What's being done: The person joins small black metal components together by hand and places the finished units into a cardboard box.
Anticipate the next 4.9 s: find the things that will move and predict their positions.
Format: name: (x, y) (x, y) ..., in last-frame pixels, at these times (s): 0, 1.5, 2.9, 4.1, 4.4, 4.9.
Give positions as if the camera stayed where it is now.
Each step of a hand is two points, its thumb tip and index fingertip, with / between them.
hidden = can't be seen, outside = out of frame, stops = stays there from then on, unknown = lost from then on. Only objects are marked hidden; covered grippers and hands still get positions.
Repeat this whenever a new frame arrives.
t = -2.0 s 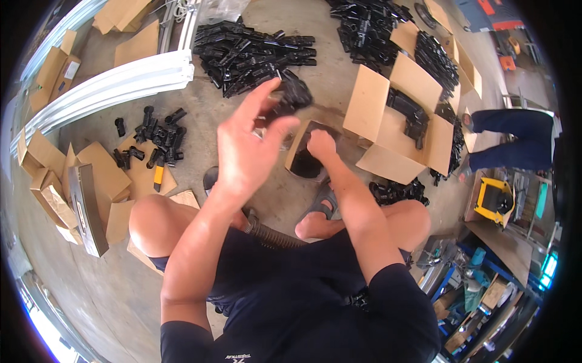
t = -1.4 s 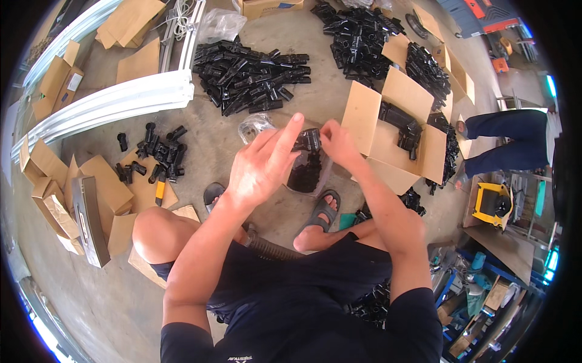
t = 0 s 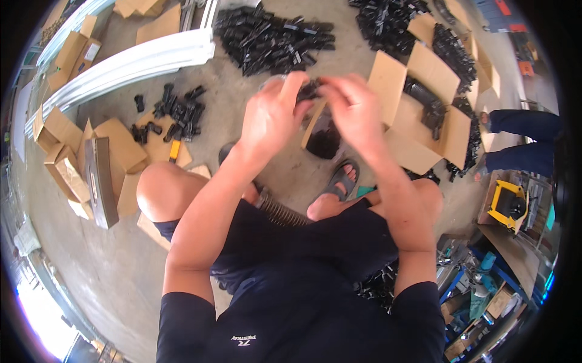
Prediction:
black metal pipe joint: (307, 91) (322, 79) (295, 56) (314, 61) (340, 67) (349, 68)
left hand: (305, 103)/(305, 78) (309, 82)/(312, 81) (279, 59)/(285, 62) (296, 59)/(301, 63) (323, 68)/(326, 74) (333, 70)/(336, 74)
right hand: (324, 91)/(327, 86) (316, 115)/(336, 56) (298, 117)/(299, 112) (327, 80)/(326, 74) (360, 80)/(360, 69) (362, 82)/(364, 73)

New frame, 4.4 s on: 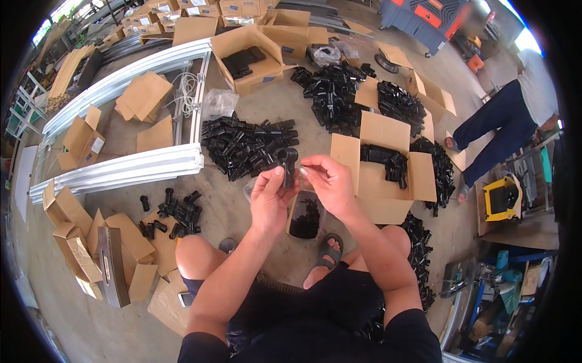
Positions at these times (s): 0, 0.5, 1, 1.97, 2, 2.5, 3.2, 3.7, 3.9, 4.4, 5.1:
left hand: (277, 170)/(280, 174) (285, 169)/(288, 172) (282, 171)/(282, 173) (274, 172)/(279, 174) (276, 172)/(281, 173) (320, 180)/(322, 179) (310, 181)/(311, 180) (307, 181)/(311, 183) (308, 182)/(311, 184) (311, 180)/(315, 181) (315, 181)/(318, 181)
right hand: (304, 171)/(302, 163) (306, 171)/(305, 165) (297, 172)/(302, 169) (293, 174)/(302, 171) (294, 174)/(304, 170) (305, 181)/(305, 171) (317, 180)/(314, 177) (309, 182)/(306, 180) (311, 185)/(306, 183) (312, 188)/(306, 186) (325, 187)/(323, 185)

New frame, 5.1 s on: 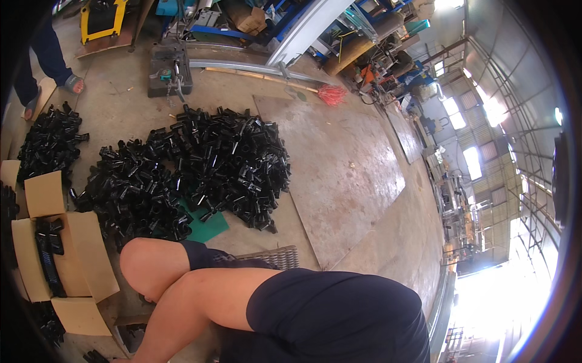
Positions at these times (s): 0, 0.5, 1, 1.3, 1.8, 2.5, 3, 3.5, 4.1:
black metal pipe joint: hidden hidden hidden hidden hidden hidden (56, 239) (60, 243) (79, 318)
right hand: outside outside outside outside outside (50, 260)/(50, 246) (65, 244)/(57, 228) (66, 245)/(61, 234) (74, 313)/(80, 316)

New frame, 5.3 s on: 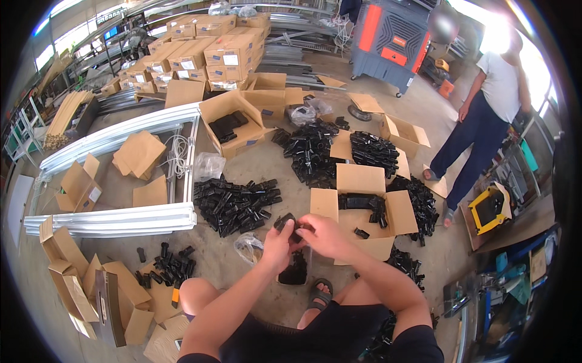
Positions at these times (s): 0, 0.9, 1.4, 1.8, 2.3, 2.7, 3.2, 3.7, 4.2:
black metal pipe joint: (289, 227) (269, 241) (269, 240) (270, 238) (271, 239) (274, 240) (283, 246) (282, 243) (262, 238)
left hand: (291, 221)/(296, 221) (267, 246)/(271, 236) (273, 246)/(274, 240) (273, 246)/(272, 240) (273, 247)/(275, 243) (278, 250)/(278, 241) (282, 258)/(282, 245) (282, 258)/(270, 231) (264, 243)/(253, 231)
right hand: (301, 230)/(301, 223) (280, 248)/(282, 237) (277, 255)/(278, 240) (276, 255)/(278, 237) (275, 256)/(276, 237) (280, 251)/(281, 233) (285, 250)/(281, 238) (283, 244)/(281, 233) (293, 247)/(296, 247)

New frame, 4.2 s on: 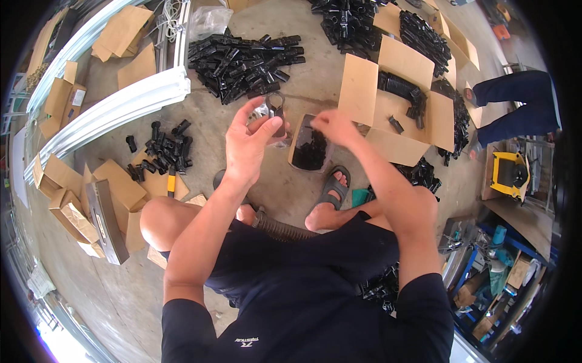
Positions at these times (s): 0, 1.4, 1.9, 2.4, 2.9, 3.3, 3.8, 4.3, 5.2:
black metal pipe joint: (276, 112) (302, 111) (306, 117) (297, 114) (267, 92) (275, 97) (278, 103) (279, 94) (280, 75)
small black bolt: hidden (347, 97) (311, 109) hidden hidden hidden hidden hidden hidden
left hand: (278, 121)/(263, 100) (298, 126)/(285, 76) (299, 130)/(304, 88) (294, 126)/(287, 93) (258, 100)/(256, 91) (272, 104)/(266, 96) (277, 96)/(272, 95) (290, 79)/(279, 77) (255, 80)/(252, 82)
right hand: (313, 124)/(316, 123) (351, 104)/(348, 92) (315, 125)/(313, 117) (316, 111)/(317, 97) (283, 131)/(285, 130) (271, 128)/(276, 119) (284, 131)/(284, 121) (290, 93)/(289, 84) (312, 64)/(305, 52)

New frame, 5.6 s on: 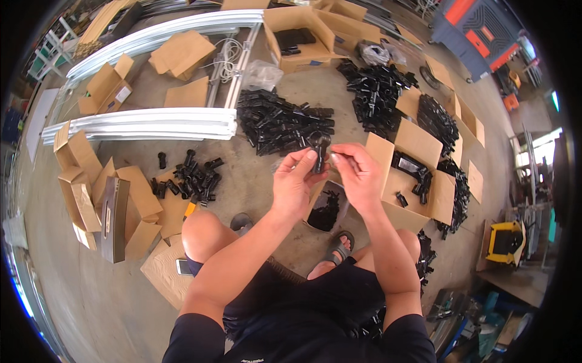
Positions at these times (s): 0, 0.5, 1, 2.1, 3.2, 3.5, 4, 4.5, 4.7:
black metal pipe joint: (320, 154) (329, 153) (326, 155) (330, 159) (334, 160) (330, 160) (338, 162) (341, 160) (350, 163)
left hand: (311, 154)/(312, 153) (319, 157)/(320, 154) (317, 158)/(317, 154) (320, 162)/(321, 157) (330, 150)/(325, 152) (327, 152)/(322, 153) (333, 158)/(328, 160) (334, 155)/(331, 158) (340, 161)/(335, 162)
right hand: (337, 158)/(335, 149) (340, 163)/(339, 156) (337, 162)/(337, 157) (336, 168)/(343, 166) (338, 149)/(342, 145) (336, 150)/(341, 150) (348, 150)/(350, 146) (345, 156)/(352, 149) (360, 155)/(358, 150)

